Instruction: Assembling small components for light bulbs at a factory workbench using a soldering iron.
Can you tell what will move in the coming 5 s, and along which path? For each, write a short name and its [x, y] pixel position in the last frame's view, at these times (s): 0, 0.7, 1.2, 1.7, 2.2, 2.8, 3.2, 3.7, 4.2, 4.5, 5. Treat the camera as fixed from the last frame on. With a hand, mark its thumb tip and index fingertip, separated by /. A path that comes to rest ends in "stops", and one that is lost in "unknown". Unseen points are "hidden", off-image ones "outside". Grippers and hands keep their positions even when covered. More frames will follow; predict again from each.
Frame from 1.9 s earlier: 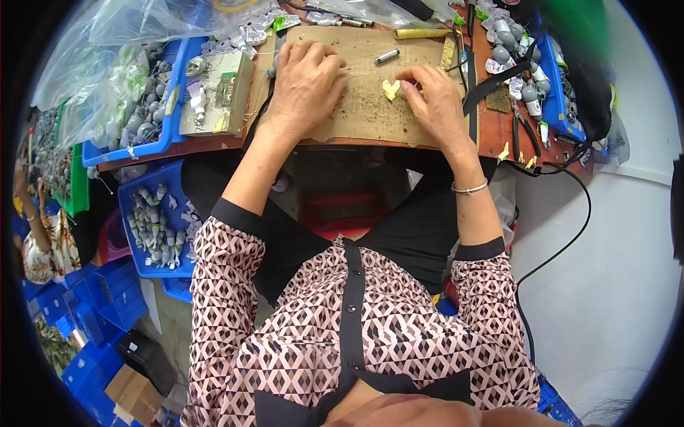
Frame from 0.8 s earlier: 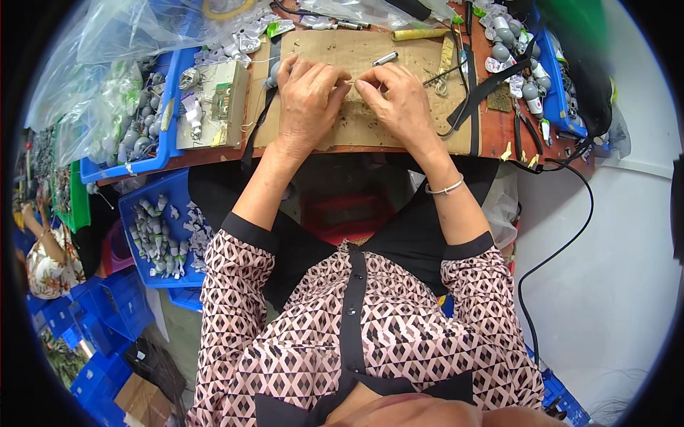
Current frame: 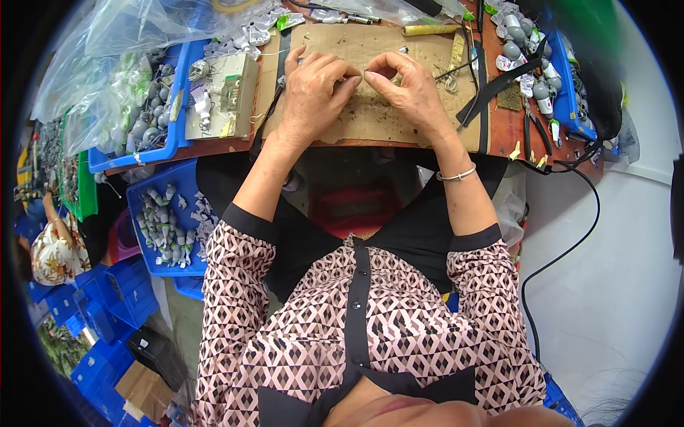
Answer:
grey and black soldering iron: hidden hidden outside [510, 4] [535, 149] [516, 156] [515, 156] [508, 151] [408, 69] [386, 59] [383, 57]
small grey light bulb: [282, 81] [285, 81] [286, 86] hidden hidden hidden hidden hidden [297, 85] stops
left hand: [358, 78]/[352, 76] [360, 81]/[356, 78] [357, 89]/[353, 87] [356, 90]/[353, 88] [351, 89]/[347, 86] [351, 86]/[346, 85] [351, 86]/[346, 84] [347, 88]/[346, 85] [367, 93]/[360, 90] stops
right hand: [367, 74]/[371, 71] [371, 80]/[376, 76] [481, 14]/[481, 9] [511, 12]/[499, 3] [541, 180]/[538, 171] [525, 175]/[521, 166] [510, 171]/[512, 160] [501, 180]/[501, 165] [438, 81]/[427, 70] [414, 63]/[402, 56] [411, 59]/[398, 54]

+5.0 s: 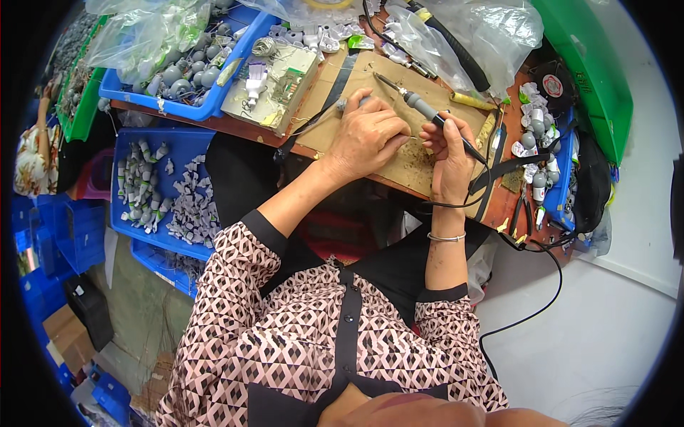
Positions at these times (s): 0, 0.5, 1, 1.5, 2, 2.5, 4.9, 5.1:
grey and black soldering iron: [427, 111] [428, 111] [428, 109] [450, 142] [472, 179] [450, 203] [440, 201] [440, 201]
small grey light bulb: [345, 104] [345, 104] [345, 103] [347, 105] [346, 103] [349, 102] [358, 97] [357, 98]

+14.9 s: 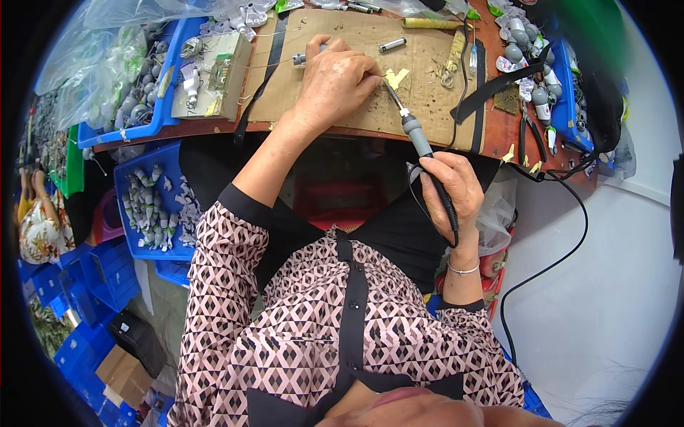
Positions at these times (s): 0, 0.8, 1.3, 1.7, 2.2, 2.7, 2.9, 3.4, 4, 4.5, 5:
grey and black soldering iron: [419, 141] [420, 141] [421, 141] [424, 139] [422, 142] [422, 145] [422, 143] [420, 142] [422, 143] [422, 141] [461, 153]

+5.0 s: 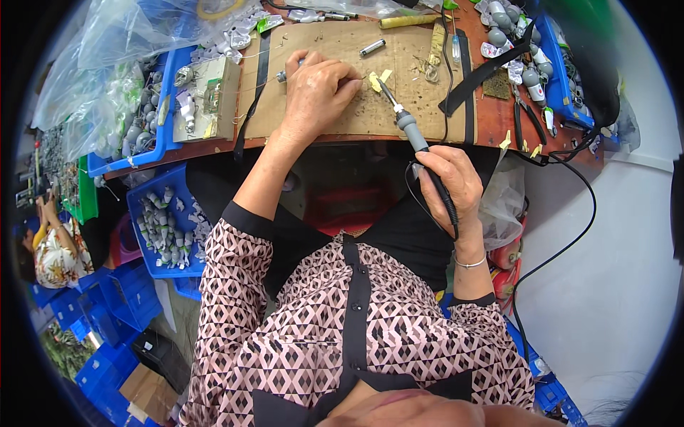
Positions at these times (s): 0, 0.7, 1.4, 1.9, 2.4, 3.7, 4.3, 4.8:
grey and black soldering iron: [454, 145] [503, 157] [509, 149] [476, 112] [367, 37] [359, 44] [427, 62] [417, 131]
small grey light bulb: [285, 74] hidden hidden [281, 79] [296, 78] [299, 77] [291, 78] [293, 72]
left hand: [357, 82]/[351, 82] [346, 89]/[341, 88] [343, 89]/[338, 87] [352, 89]/[347, 88] [362, 91]/[356, 89] [366, 95]/[360, 89] [359, 91]/[353, 88] [363, 82]/[357, 82]

